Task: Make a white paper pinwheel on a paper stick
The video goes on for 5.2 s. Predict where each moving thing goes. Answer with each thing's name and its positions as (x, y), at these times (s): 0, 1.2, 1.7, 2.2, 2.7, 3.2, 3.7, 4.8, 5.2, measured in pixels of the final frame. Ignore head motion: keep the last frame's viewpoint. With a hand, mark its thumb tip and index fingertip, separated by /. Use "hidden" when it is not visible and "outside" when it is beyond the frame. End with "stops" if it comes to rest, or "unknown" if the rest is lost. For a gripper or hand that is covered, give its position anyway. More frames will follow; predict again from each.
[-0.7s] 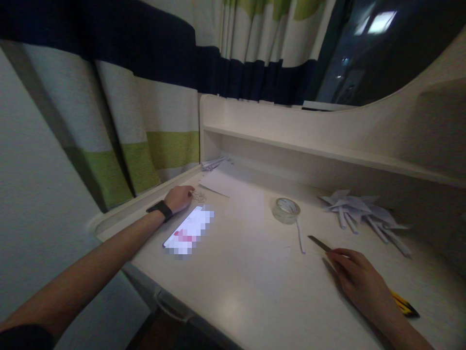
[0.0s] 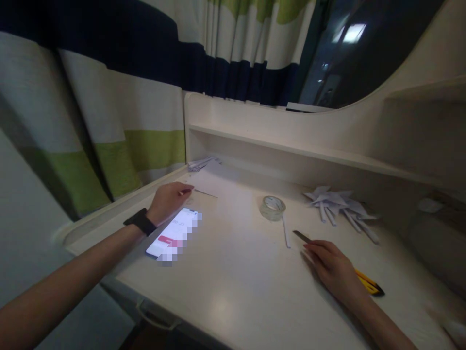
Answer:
white paper square with diagonal slits: (249, 253) (251, 261) (245, 261) (273, 234) (270, 223) (261, 278) (252, 271) (258, 274) (260, 277)
small white pin: (194, 189) hidden hidden hidden hidden hidden (290, 246) stops
left hand: (191, 192)/(194, 189) (254, 256)/(254, 237) (256, 256)/(245, 235) (265, 200)/(261, 208) (252, 200)/(250, 206) (278, 269)/(290, 230) (278, 255)/(269, 247) (283, 245)/(277, 251) (283, 249)/(283, 245)
right hand: (309, 253)/(303, 248) (303, 232)/(301, 237) (292, 241)/(291, 246) (305, 237)/(300, 240) (298, 240)/(295, 242) (292, 273)/(290, 278) (297, 246)/(294, 247) (294, 245)/(291, 247) (292, 245)/(291, 248)

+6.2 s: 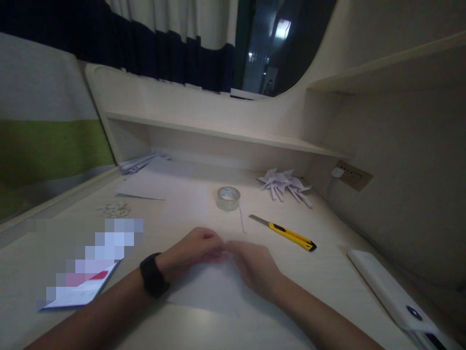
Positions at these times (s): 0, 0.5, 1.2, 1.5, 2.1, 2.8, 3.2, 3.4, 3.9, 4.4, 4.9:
white paper square with diagonal slits: (209, 279) (207, 279) (209, 280) (209, 281) (204, 282) (206, 287) (201, 289) (201, 289) (201, 290) (200, 292) (200, 287)
left hand: (230, 244)/(223, 253) (225, 256)/(225, 261) (226, 257)/(226, 263) (225, 256)/(227, 263) (226, 265)/(226, 268) (224, 262)/(220, 274) (224, 258)/(222, 266) (224, 257)/(222, 264) (225, 255)/(226, 260) (228, 258)/(223, 268) (197, 220)/(190, 230)
right hand: (233, 256)/(222, 251) (239, 251)/(230, 253) (240, 251)/(230, 253) (239, 252)/(230, 255) (232, 260)/(232, 262) (241, 264)/(228, 265) (236, 256)/(227, 255) (237, 254)/(229, 257) (235, 252)/(227, 256) (234, 257)/(225, 260) (241, 249)/(231, 252)

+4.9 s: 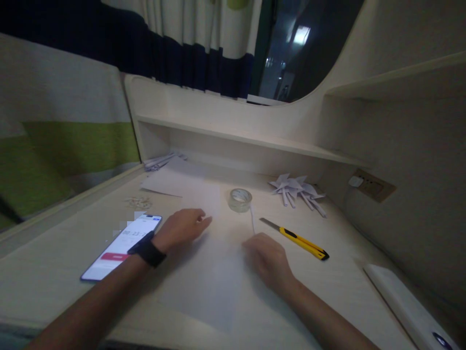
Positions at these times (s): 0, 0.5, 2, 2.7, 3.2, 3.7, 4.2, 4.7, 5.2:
white paper square with diagonal slits: (213, 279) (212, 276) (213, 263) (210, 269) (208, 271) (207, 272) stops
left hand: (212, 217)/(204, 226) (203, 246)/(201, 236) (229, 249)/(219, 240) (229, 253)/(220, 245) (227, 257)/(220, 246) (227, 257)/(220, 246) (225, 260)/(219, 250) (228, 258)/(222, 247) (227, 256)/(225, 247)
right hand: (252, 249)/(243, 250) (251, 245)/(244, 246) (247, 256)/(236, 245) (246, 258)/(234, 245) (244, 260)/(233, 252) (243, 262)/(232, 254) (238, 274)/(230, 264) (238, 271)/(231, 261) (238, 277)/(230, 265)

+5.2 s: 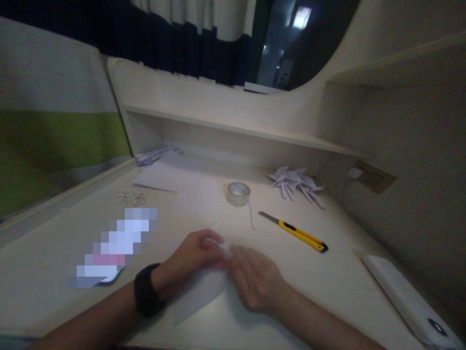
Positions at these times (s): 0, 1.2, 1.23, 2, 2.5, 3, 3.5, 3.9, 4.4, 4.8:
white paper square with diagonal slits: (203, 275) (205, 276) (205, 276) (205, 273) (211, 267) (212, 268) (221, 253) (221, 258) (217, 259) (216, 246)
small white pin: hidden hidden hidden (228, 250) hidden hidden hidden hidden hidden (245, 235)
left hand: (225, 253)/(223, 243) (225, 251)/(224, 242) (225, 250)/(224, 242) (226, 247)/(224, 240) (224, 247)/(219, 234) (224, 248)/(216, 238) (226, 250)/(218, 240) (227, 251)/(221, 239) (223, 240)/(218, 232) (200, 219)/(200, 213)
right hand: (237, 274)/(228, 261) (238, 258)/(229, 254) (237, 257)/(228, 254) (225, 257)/(233, 246) (228, 256)/(233, 246) (226, 261)/(232, 248) (228, 257)/(235, 249) (229, 260)/(234, 250) (231, 258)/(237, 244) (246, 248)/(247, 235)

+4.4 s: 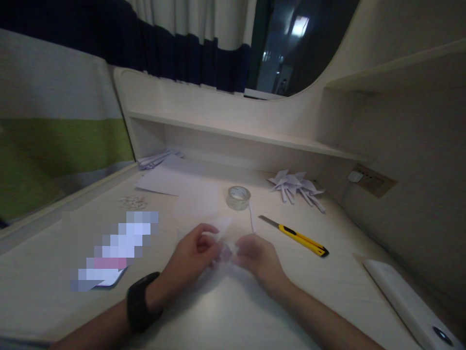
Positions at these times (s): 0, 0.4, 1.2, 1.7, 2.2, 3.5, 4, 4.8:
white paper square with diagonal slits: (217, 262) (215, 249) (230, 267) (234, 271) (236, 277) (233, 280) (235, 282) (237, 282)
small white pin: hidden (244, 239) (246, 240) (248, 241) (245, 245) (246, 251) (243, 251) (243, 256)
left hand: (223, 244)/(218, 236) (200, 222)/(200, 216) (211, 255)/(224, 251) (230, 254)/(229, 257) (229, 254)/(230, 263) (235, 256)/(231, 262) (235, 256)/(231, 268) (235, 256)/(234, 268)
right hand: (231, 262)/(237, 248) (245, 252)/(246, 239) (254, 234)/(250, 233) (253, 238)/(249, 238) (249, 244)/(247, 244) (249, 256)/(248, 247) (248, 258)/(248, 248) (247, 262)/(247, 253)

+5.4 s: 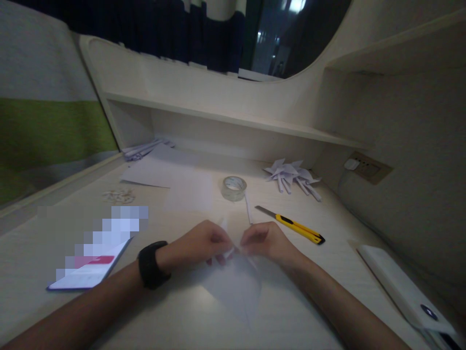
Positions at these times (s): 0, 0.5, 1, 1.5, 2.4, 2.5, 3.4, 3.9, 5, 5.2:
white paper square with diagonal slits: (234, 276) (233, 276) (232, 276) (233, 277) (231, 276) (231, 276) (230, 279) (226, 281) stops

